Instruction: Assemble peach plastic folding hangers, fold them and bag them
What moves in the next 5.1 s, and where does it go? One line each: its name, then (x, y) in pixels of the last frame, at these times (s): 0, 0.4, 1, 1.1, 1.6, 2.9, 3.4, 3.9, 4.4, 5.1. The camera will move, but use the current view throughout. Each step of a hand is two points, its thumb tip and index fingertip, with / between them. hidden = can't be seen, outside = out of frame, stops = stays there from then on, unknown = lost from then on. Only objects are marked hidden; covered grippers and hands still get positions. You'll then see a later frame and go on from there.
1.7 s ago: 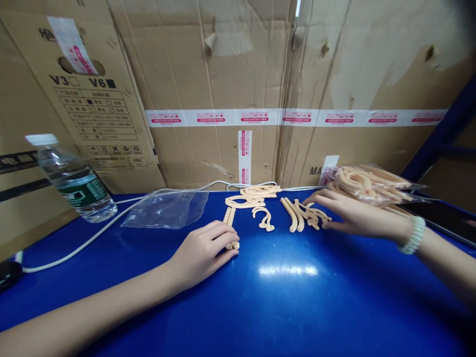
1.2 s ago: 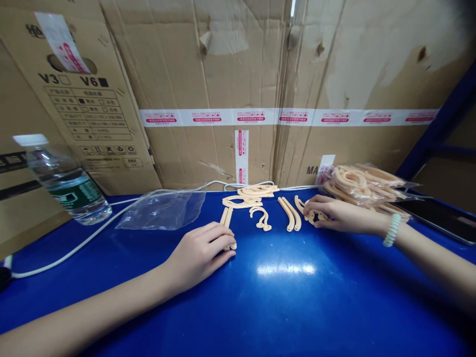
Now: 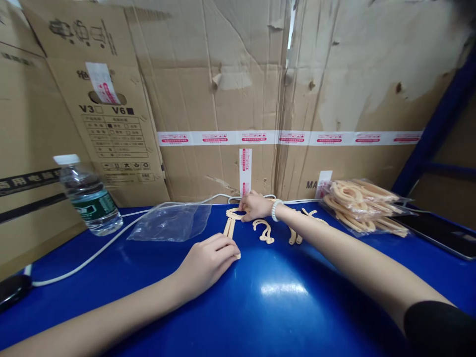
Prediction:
peach folding hanger (main arm): (238, 213) (237, 202) (267, 282) (264, 279) (245, 257) (250, 286) (242, 315) (242, 318) (231, 300) (245, 276)
peach hanger end piece with clip: hidden hidden hidden hidden hidden (298, 244) (308, 296) (311, 335) (322, 184) (318, 222)
left hand: (237, 254)/(241, 256) (235, 253)/(241, 257) (257, 272)/(259, 262) (258, 274)/(258, 271) (252, 261)/(242, 264) (259, 273)/(255, 278) (259, 286)/(260, 308) (261, 284)/(257, 309) (255, 260)/(260, 280) (249, 243)/(251, 242)
right hand: (241, 219)/(239, 209) (241, 210)/(239, 198) (285, 284)/(258, 266) (281, 283)/(257, 260) (283, 282)/(279, 272) (277, 263)/(274, 261) (283, 293)/(265, 290) (282, 308)/(277, 319) (319, 200)/(313, 197) (279, 280)/(261, 270)

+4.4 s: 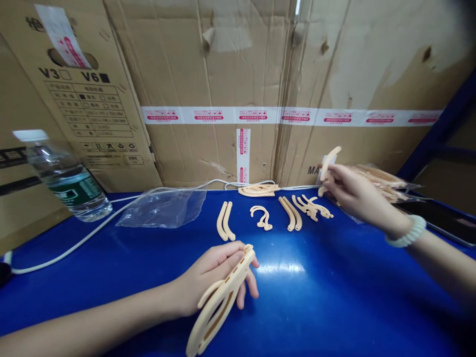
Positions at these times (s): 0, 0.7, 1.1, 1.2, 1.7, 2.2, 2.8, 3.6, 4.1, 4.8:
peach folding hanger (main arm): (221, 297) (238, 269) (247, 262) (243, 260) (232, 250) (235, 255) (241, 252) (241, 247) (246, 267) (238, 283)
peach hanger end piece with clip: (328, 167) (323, 208) stops
peach curved hanger arm: hidden (252, 274) (258, 262) (280, 241) (316, 224) (283, 209) stops
peach hanger end piece with clip: hidden hidden hidden hidden hidden hidden (246, 226) (272, 252) (293, 280) (273, 267)
peach hanger hook: hidden (246, 277) (252, 268) (253, 265) (243, 249) (247, 256) (251, 257) (259, 282) (238, 293) (224, 326)
left hand: (250, 249)/(256, 269) (244, 231)/(247, 230) (257, 256)/(259, 250) (255, 254)/(258, 252) (239, 229)/(243, 240) (242, 231)/(244, 242) (249, 248)/(252, 234) (243, 248)/(254, 239) (239, 266)/(260, 249) (246, 265)/(243, 282)
right hand: (322, 185)/(315, 182) (277, 270)/(256, 259) (265, 288)/(258, 289) (267, 278)/(262, 280) (285, 252)/(276, 261) (288, 223)/(278, 228) (280, 250)/(260, 239) (280, 238)/(270, 241) (268, 259)/(271, 279) (271, 270)/(279, 289)

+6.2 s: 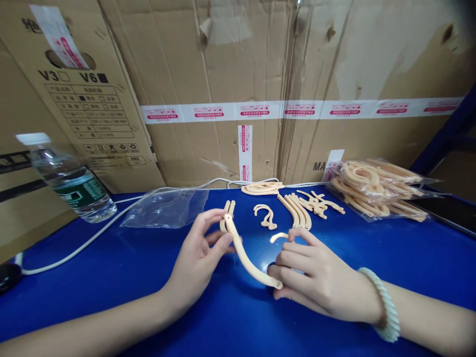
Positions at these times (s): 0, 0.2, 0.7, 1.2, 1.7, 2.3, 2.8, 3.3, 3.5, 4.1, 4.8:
peach folding hanger (main arm): (247, 260) (252, 263) (238, 272) (216, 226) (224, 218) stops
peach folding hanger (main arm): (261, 188) (261, 188) (261, 188) (261, 188) (261, 188) (261, 188) (261, 188) (260, 189) (261, 188) (261, 189) (295, 244)
peach hanger hook: (280, 248) (284, 253) (283, 270) (276, 244) (247, 208) (246, 207) (250, 196) (261, 214) stops
left hand: (232, 232)/(229, 216) (250, 269)/(257, 252) (261, 301)/(253, 307) (219, 237)/(233, 230) (234, 252)/(242, 234) (236, 256)/(246, 239) (234, 256)/(246, 240) (234, 256)/(248, 238) (236, 263)/(252, 254) (236, 264)/(250, 261) (253, 259)/(256, 245)
right hand: (274, 290)/(269, 275) (274, 301)/(276, 287) (271, 313)/(276, 307) (276, 252)/(270, 247) (279, 239)/(268, 234) (254, 209)/(249, 204) (245, 192)/(245, 189) (270, 192)/(270, 190) (269, 187)/(268, 182) (267, 181)/(266, 177) (305, 224)/(296, 208)

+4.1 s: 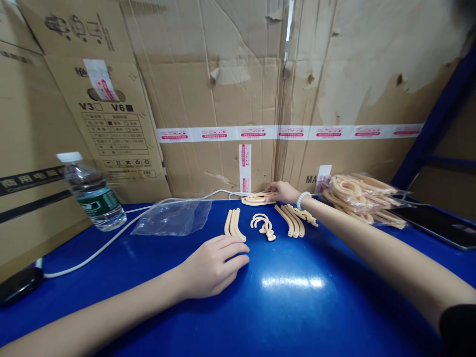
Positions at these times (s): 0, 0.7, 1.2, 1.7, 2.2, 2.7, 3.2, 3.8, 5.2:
peach folding hanger (main arm): (259, 199) (284, 239) (277, 253) (262, 244) (263, 253) (257, 282) (247, 287) (234, 268) (240, 263)
peach hanger end piece with clip: hidden hidden hidden (298, 231) (309, 230) (308, 255) (311, 288) (309, 220) (317, 216)
peach hanger hook: hidden hidden (268, 263) (252, 240) hidden hidden hidden hidden (232, 290)
left hand: (238, 264)/(250, 262) (252, 258)/(255, 248) (259, 264)/(257, 251) (248, 242)/(245, 244) (257, 260)/(252, 268) (267, 280)/(268, 272) (260, 274)/(262, 289) (256, 254)/(258, 272) (253, 247)/(254, 236)
right hand: (264, 193)/(264, 189) (294, 227)/(288, 215) (284, 252)/(282, 248) (292, 233)/(294, 242) (285, 250)/(290, 249) (279, 260)/(275, 264) (294, 283)/(269, 278) (309, 226)/(298, 225) (293, 240)/(280, 233)

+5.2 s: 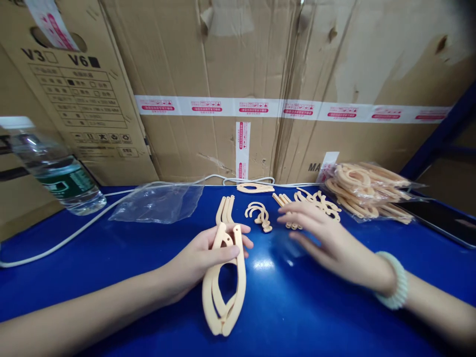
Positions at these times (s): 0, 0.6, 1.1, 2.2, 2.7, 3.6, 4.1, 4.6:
peach folding hanger (main arm): (225, 280) (239, 259) (235, 252) (224, 247) (228, 247) (238, 242) (244, 250) (235, 240)
peach curved hanger arm: (238, 283) (290, 255) (288, 243) (318, 243) (273, 210) (284, 208) stops
peach hanger end piece with clip: hidden hidden hidden hidden hidden hidden (252, 224) (281, 243)
peach hanger hook: (219, 293) (262, 251) (267, 242) (241, 242) (247, 241) (257, 238) (274, 271) (249, 267)
left hand: (246, 243)/(249, 228) (253, 261)/(255, 275) (251, 248)/(250, 246) (237, 227)/(232, 257) (238, 229)/(235, 257) (248, 249)/(248, 250) (248, 250)/(258, 244) (239, 237)/(250, 227)
right hand: (294, 235)/(279, 226) (274, 293)/(264, 296) (276, 274)/(267, 276) (280, 270)/(272, 269) (293, 223)/(278, 224) (287, 247)/(267, 232) (283, 277)/(260, 241) (286, 238)/(274, 229)

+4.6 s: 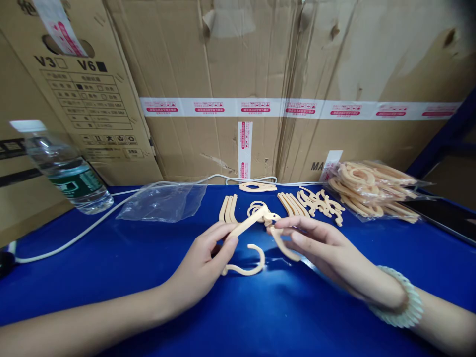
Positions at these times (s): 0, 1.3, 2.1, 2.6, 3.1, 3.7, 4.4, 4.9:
peach folding hanger (main arm): (238, 238) (223, 266) (233, 271) (244, 265) (250, 271) (215, 232) (216, 211) (217, 208)
peach hanger end piece with clip: (283, 241) (288, 236) (324, 206) (324, 206) (324, 206) (324, 206) hidden hidden
peach hanger hook: (251, 265) (218, 292) (256, 265) (276, 250) (283, 267) (289, 260) (264, 217) (264, 214)
left hand: (241, 235)/(252, 225) (242, 239)/(245, 254) (243, 232)/(234, 232) (239, 233)/(226, 219) (262, 299)/(264, 297) (238, 264)/(249, 279) (220, 234)/(232, 229) (221, 233)/(233, 233)
right hand: (289, 236)/(276, 227) (290, 242)/(291, 256) (293, 250)/(272, 240) (277, 292)/(268, 281) (270, 309)/(273, 302) (279, 286)/(279, 278) (272, 223)/(261, 218) (303, 214)/(292, 209)

